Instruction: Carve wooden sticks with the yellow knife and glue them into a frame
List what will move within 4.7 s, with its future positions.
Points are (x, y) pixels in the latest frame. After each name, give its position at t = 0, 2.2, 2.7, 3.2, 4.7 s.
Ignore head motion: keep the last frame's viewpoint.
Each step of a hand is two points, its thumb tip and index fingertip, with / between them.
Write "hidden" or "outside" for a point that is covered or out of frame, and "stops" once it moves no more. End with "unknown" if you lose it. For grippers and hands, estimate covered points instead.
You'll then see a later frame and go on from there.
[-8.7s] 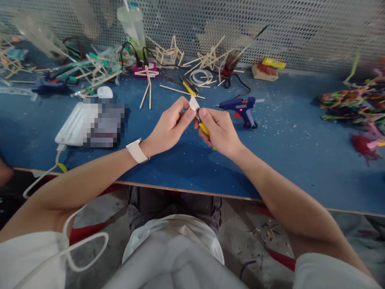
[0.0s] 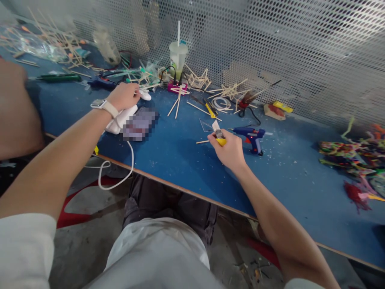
yellow utility knife: (220, 137) hidden (170, 90) (169, 90) (163, 102)
white earbud case: (145, 95) hidden (159, 86) (157, 88) (147, 100)
white charging cable: (117, 183) (120, 191) (121, 192) (124, 191) (124, 198)
left hand: (139, 94)/(137, 94) (104, 118)/(104, 121) (105, 121)/(110, 124) (106, 132)/(109, 127) (133, 98)/(131, 99)

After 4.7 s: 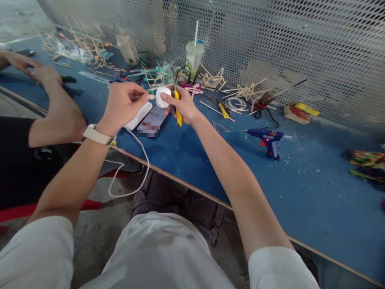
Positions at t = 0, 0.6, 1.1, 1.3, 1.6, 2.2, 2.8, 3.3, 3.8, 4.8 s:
yellow utility knife: (177, 100) (177, 100) (176, 100) (176, 100) (179, 98) (182, 99) (188, 94) (247, 125) (246, 136) (255, 136)
short wooden stick: hidden hidden hidden hidden hidden hidden hidden (214, 141) (228, 132) (235, 132)
white earbud case: (163, 97) (163, 97) (163, 97) (162, 97) (148, 94) (148, 96) (160, 97) stops
white charging cable: (135, 189) (135, 190) (135, 190) (136, 190) (136, 186) (134, 183) (132, 175) (139, 174) stops
left hand: (149, 96)/(148, 97) (150, 98)/(149, 100) (154, 97)/(149, 101) (153, 97)/(149, 100) (139, 95)/(138, 95) (142, 96)/(138, 96) (153, 90)/(152, 92) (216, 141)/(214, 138) (221, 131)/(220, 132) (235, 135)/(236, 135)
right hand: (155, 89)/(161, 91) (154, 90)/(162, 91) (152, 89)/(163, 91) (150, 88)/(160, 90) (155, 86)/(162, 88) (162, 84)/(168, 91) (169, 77)/(180, 88) (236, 128)/(235, 123) (237, 137)/(236, 136) (241, 130)/(242, 135)

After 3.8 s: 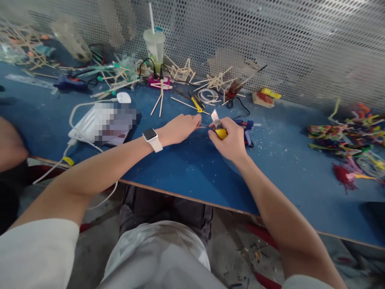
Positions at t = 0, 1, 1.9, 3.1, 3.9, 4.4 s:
yellow utility knife: (220, 130) (227, 130) (221, 134) (228, 131) (212, 126) (213, 140)
left hand: (195, 128)/(196, 128) (208, 131)/(210, 131) (137, 123)/(125, 107) (205, 128)/(204, 130) (209, 126)/(204, 132) (214, 128)/(204, 133)
right hand: (211, 132)/(211, 131) (213, 125)/(215, 130) (208, 128)/(217, 138) (211, 126)/(212, 128) (215, 126)/(213, 139) (211, 125)/(207, 140)

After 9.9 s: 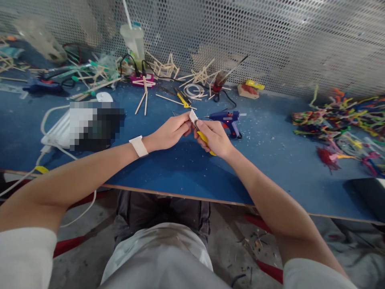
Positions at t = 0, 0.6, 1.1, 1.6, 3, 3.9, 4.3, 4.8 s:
right hand: (196, 116)/(197, 137) (196, 116)/(196, 137) (198, 113)/(198, 135) (196, 115)/(198, 137) (197, 113)/(198, 135) (197, 114)/(198, 137) (198, 112)/(198, 136) (202, 104)/(199, 131)

